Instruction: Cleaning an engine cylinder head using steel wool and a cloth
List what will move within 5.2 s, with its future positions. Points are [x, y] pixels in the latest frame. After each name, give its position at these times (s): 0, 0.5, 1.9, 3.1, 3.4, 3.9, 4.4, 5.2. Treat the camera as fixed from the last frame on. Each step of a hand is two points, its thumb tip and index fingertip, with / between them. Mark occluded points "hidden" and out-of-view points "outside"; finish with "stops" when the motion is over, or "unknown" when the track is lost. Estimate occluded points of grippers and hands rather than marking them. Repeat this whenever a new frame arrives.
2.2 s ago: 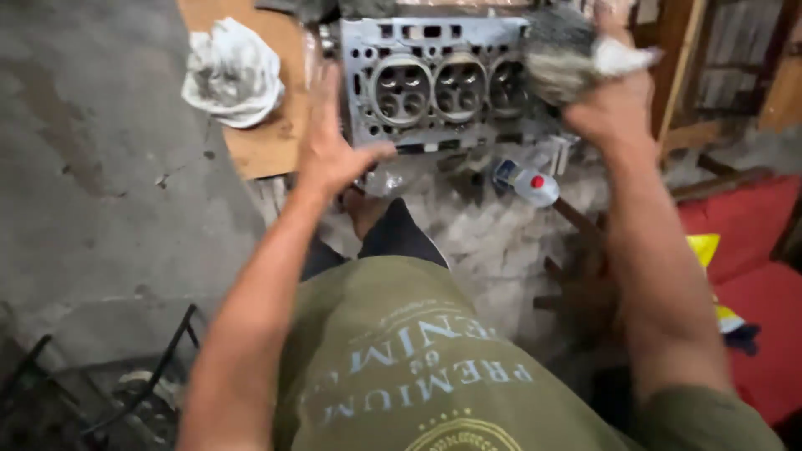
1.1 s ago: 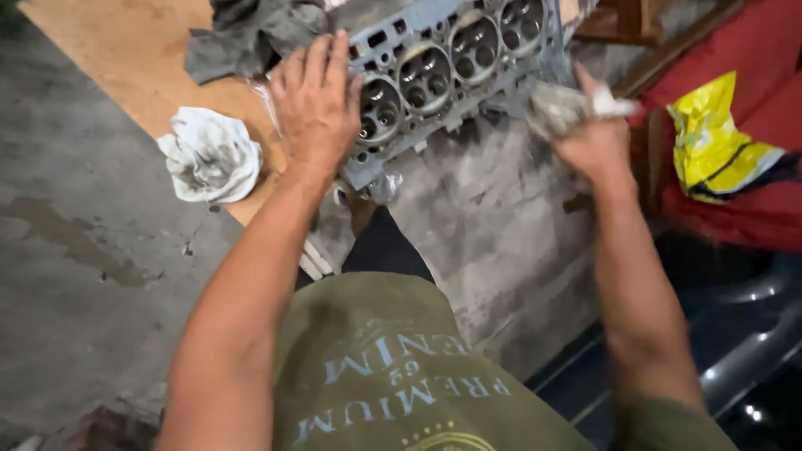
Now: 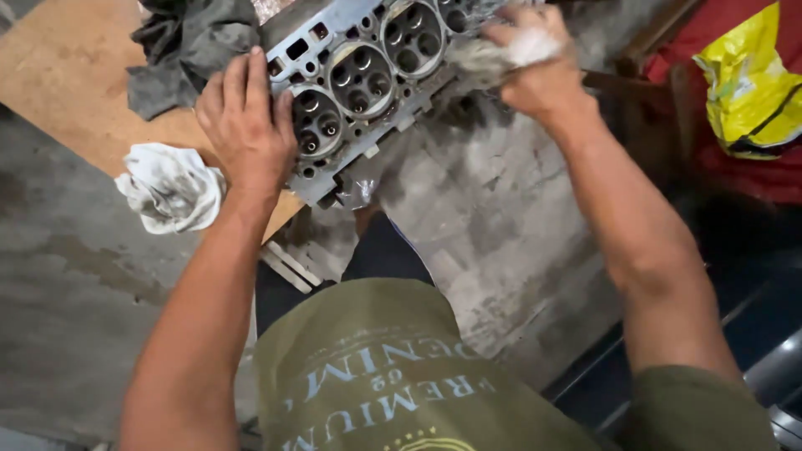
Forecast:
steel wool and dirty cloth wad: [495, 54] [498, 87] [548, 21] [505, 6] outside [519, 13] outside [538, 16]
right hand: [474, 96]/[473, 77] [501, 117]/[497, 86] [544, 59]/[537, 13] [526, 34]/[526, 28] outside [518, 10]/outside [526, 2]/outside [543, 24]/outside

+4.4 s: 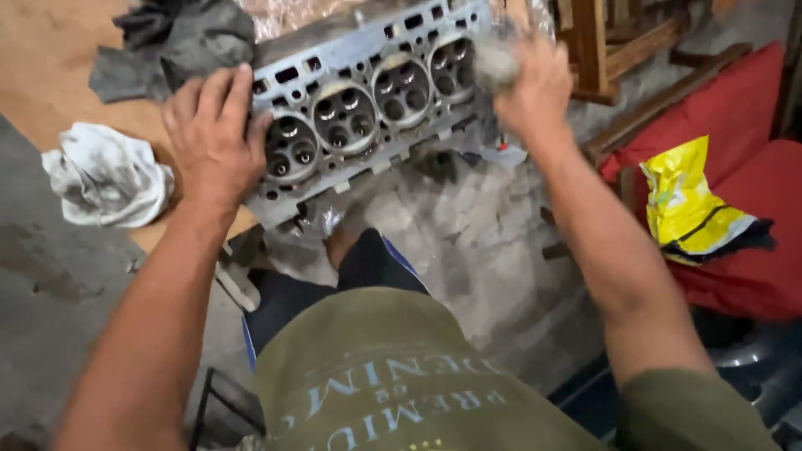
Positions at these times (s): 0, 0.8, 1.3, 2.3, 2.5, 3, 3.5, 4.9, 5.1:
steel wool and dirty cloth wad: [495, 60] [519, 88] [610, 79] [479, 244] [484, 245] [484, 247] [495, 239] [436, 131] [391, 153]
left hand: [268, 106]/[240, 59] [270, 105]/[238, 59] [271, 104]/[244, 60] [491, 152]/[507, 97] [498, 146]/[510, 91] [509, 81]/[501, 10] [477, 192]/[499, 136] [279, 156]/[246, 100] [284, 155]/[253, 100]
right hand: [511, 74]/[519, 33] [523, 96]/[529, 72] [598, 95]/[624, 64] [476, 258]/[489, 212] [478, 260]/[493, 216] [482, 258]/[493, 217] [482, 252]/[509, 208] [435, 136]/[430, 107] [386, 136]/[412, 110]

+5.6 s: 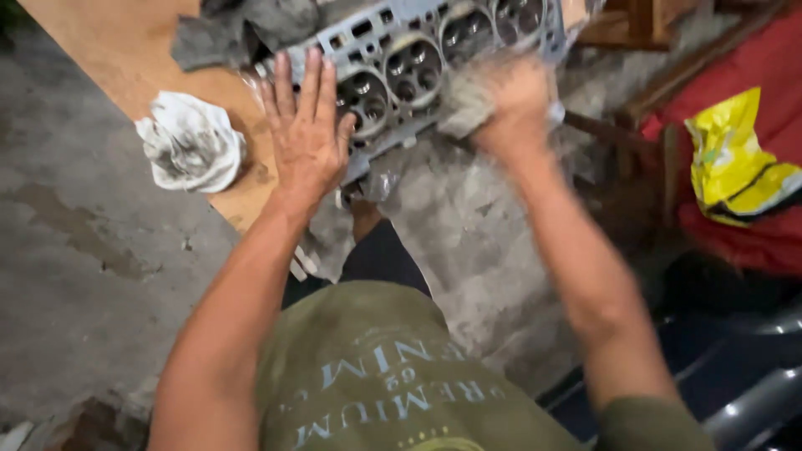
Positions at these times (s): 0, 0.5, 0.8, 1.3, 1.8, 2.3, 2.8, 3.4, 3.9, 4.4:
steel wool and dirty cloth wad: [467, 100] [458, 122] [400, 157] [361, 177] [367, 166] [422, 119] [375, 149] [415, 127] [342, 183] [408, 132]
left hand: [357, 111]/[331, 59] [339, 115]/[301, 57] [328, 174]/[277, 52] [329, 171]/[285, 59] [331, 172]/[284, 57] [320, 167]/[283, 53] [354, 70]/[339, 4] [355, 73]/[328, 21] [341, 53]/[305, 64] [335, 43]/[302, 48]
right hand: [472, 93]/[492, 57] [446, 123]/[450, 89] [391, 137]/[394, 116] [357, 159]/[367, 132] [372, 135]/[381, 139] [401, 140]/[410, 116] [379, 154]/[382, 117] [419, 145]/[415, 101] [355, 171]/[362, 142] [378, 149]/[399, 121]

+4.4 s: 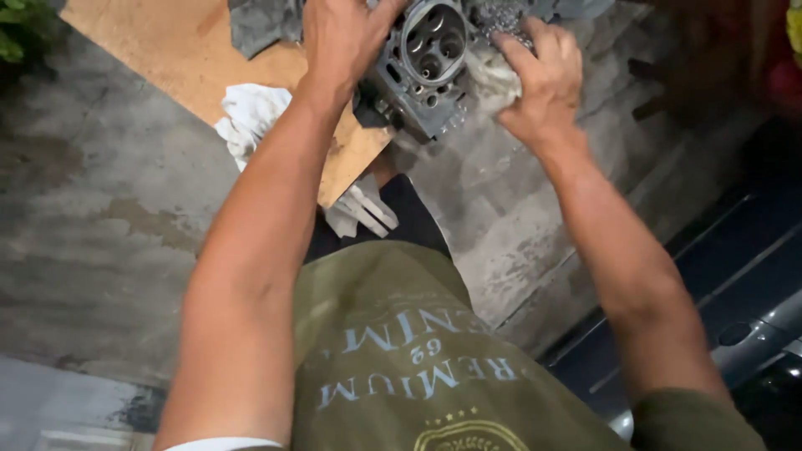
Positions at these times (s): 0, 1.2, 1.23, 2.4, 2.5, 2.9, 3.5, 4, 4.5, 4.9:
steel wool and dirty cloth wad: [494, 65] [403, 109] [402, 109] [369, 62] [388, 85] [404, 108] [434, 122] [365, 47] outside [334, 39]
left hand: outside [347, 18]/outside [347, 17]/outside [344, 29]/[358, 7] [347, 44]/[356, 6] [361, 78]/[354, 1] [342, 66]/outside [351, 59]/outside [359, 70]/[351, 13] [363, 75]/[347, 24]
right hand: [462, 92]/[482, 55] [431, 127]/[394, 60] [442, 127]/[396, 71] [399, 83]/[381, 28] [412, 95]/[389, 49] [424, 130]/[408, 73] [444, 139]/[430, 83] [385, 67]/[380, 31] [375, 7]/outside [344, 38]/outside

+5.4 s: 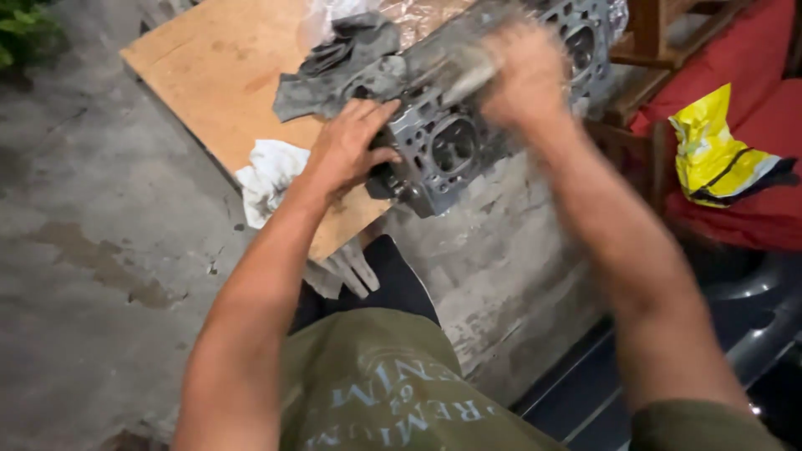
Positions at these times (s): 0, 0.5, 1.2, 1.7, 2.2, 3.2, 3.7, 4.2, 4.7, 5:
steel wool and dirty cloth wad: [471, 69] [516, 23] [611, 17] [527, 85] [578, 62] [524, 109] [525, 117] [512, 126] [491, 133] [505, 118]
left hand: [397, 159]/[394, 110] [402, 160]/[397, 98] [419, 176]/[403, 99] [453, 169]/[388, 113] [450, 182]/[404, 173] [445, 178]/[397, 175] [448, 182]/[400, 177] [446, 175]/[399, 172] [470, 186]/[410, 196] [469, 181]/[411, 195]
right hand: [495, 89]/[495, 43] [536, 55]/[533, 46] [614, 49]/[623, 2] [555, 75]/[529, 64] [577, 54]/[556, 59] [514, 114]/[502, 107] [508, 131]/[487, 112] [492, 134]/[475, 123] [486, 146]/[463, 118] [505, 104]/[495, 107]

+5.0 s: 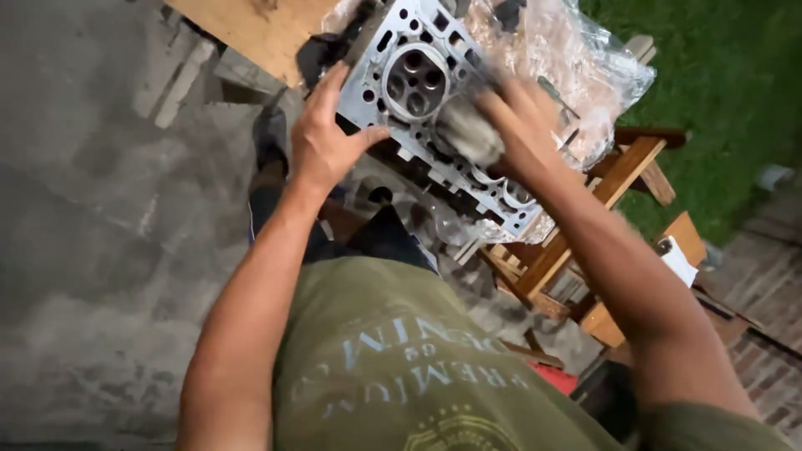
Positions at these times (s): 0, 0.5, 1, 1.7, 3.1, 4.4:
steel wool and dirty cloth wad: [470, 123] [377, 64] outside [389, 54] [369, 60] [369, 124]
left hand: [389, 135]/[341, 70] [381, 143]/[345, 76] [379, 139]/[346, 87] [371, 137]/[344, 79] [363, 130]/[343, 80] [364, 129]/[345, 74]
right hand: [481, 116]/[478, 98] [412, 54]/[403, 21] [345, 15]/outside [399, 64]/[418, 39] [396, 63]/[384, 67] [400, 76]/[389, 77]

